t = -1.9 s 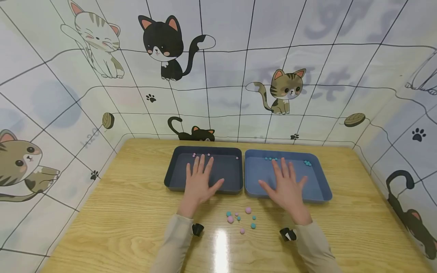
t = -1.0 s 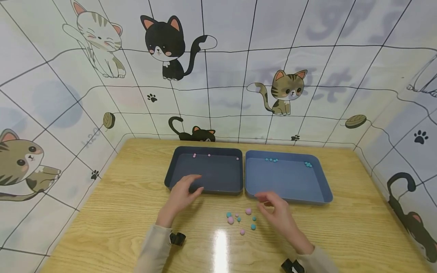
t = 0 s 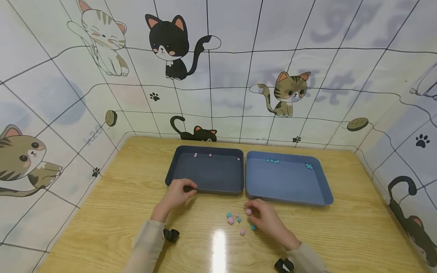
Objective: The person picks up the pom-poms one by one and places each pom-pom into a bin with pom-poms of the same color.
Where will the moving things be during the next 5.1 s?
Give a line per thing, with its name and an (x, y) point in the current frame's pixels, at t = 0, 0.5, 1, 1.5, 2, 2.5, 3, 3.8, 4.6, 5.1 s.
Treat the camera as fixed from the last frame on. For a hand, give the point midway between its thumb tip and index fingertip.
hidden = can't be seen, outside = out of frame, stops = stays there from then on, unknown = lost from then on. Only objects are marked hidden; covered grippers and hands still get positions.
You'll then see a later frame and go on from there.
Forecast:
large pink pom-pom: (249, 212) (248, 210) (247, 210) (248, 210) (241, 203) (235, 189) (230, 180) (220, 170) (212, 160) (210, 158)
right hand: (249, 212) (248, 211) (247, 211) (247, 211) (240, 204) (235, 190) (230, 181) (221, 169) (212, 159) (211, 157)

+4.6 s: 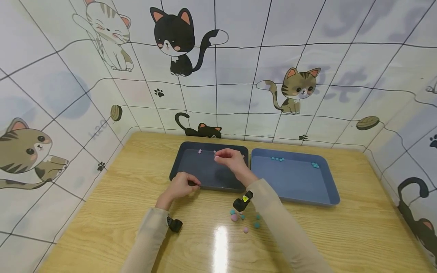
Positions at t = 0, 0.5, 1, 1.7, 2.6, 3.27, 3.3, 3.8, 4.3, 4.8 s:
large pink pom-pom: (217, 159) (215, 157) (211, 176) stops
right hand: (217, 157) (216, 155) (219, 154) (224, 162) (231, 189) (235, 212) (235, 213) (234, 217) (231, 218) (230, 217)

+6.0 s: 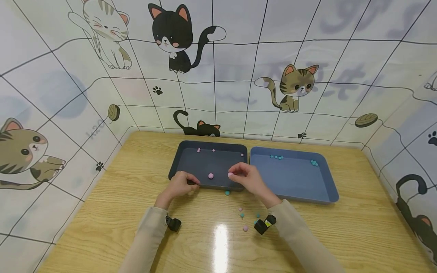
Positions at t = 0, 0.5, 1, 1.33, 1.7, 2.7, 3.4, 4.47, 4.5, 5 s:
large pink pom-pom: (230, 174) (229, 166) (228, 159) (227, 156) (226, 154) (209, 178) stops
right hand: (232, 174) (231, 165) (230, 157) (229, 154) (228, 153) (231, 158) (238, 174) (244, 212) (244, 213) (244, 225)

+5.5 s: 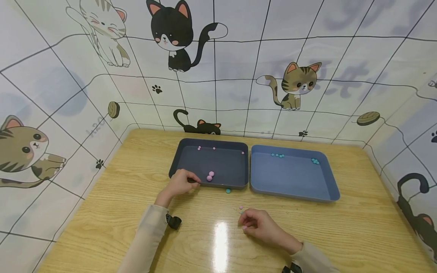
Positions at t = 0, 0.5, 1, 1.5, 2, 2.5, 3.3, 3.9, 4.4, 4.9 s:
medium pink pom-pom: (244, 227) (244, 226) (241, 213) (242, 195) (239, 180) (234, 170) (228, 162) (205, 172) stops
right hand: (245, 228) (244, 226) (241, 212) (244, 194) (241, 178) (237, 167) (231, 159) (229, 154) (229, 156) (232, 170)

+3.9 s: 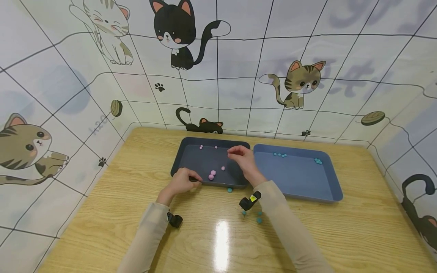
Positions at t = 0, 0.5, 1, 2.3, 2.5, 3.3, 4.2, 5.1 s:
right hand: (231, 153) (231, 155) (234, 169) (240, 205) (241, 206) (242, 208) (241, 209) (238, 205)

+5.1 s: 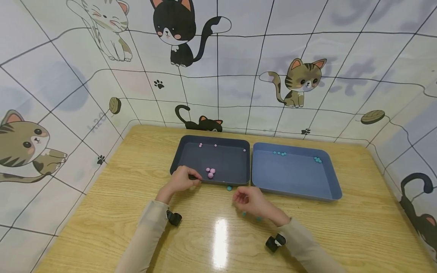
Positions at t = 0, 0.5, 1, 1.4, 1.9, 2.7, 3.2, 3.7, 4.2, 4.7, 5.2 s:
small pink pom-pom: (238, 199) (234, 179) (233, 162) (217, 173) stops
large teal pom-pom: (229, 188) (229, 188) (229, 188) (229, 188) (229, 188) (229, 188) (229, 188) (229, 191) (230, 194) (230, 197) (238, 201)
left hand: (204, 182) (204, 182) (204, 182) (204, 182) (204, 181) (214, 189) (229, 195) (233, 197) (231, 197) (234, 198) (241, 201)
right hand: (238, 203) (236, 180) (234, 162) (236, 158) (244, 164) (271, 175) (285, 181) (287, 182) (290, 184) (306, 189) (309, 195)

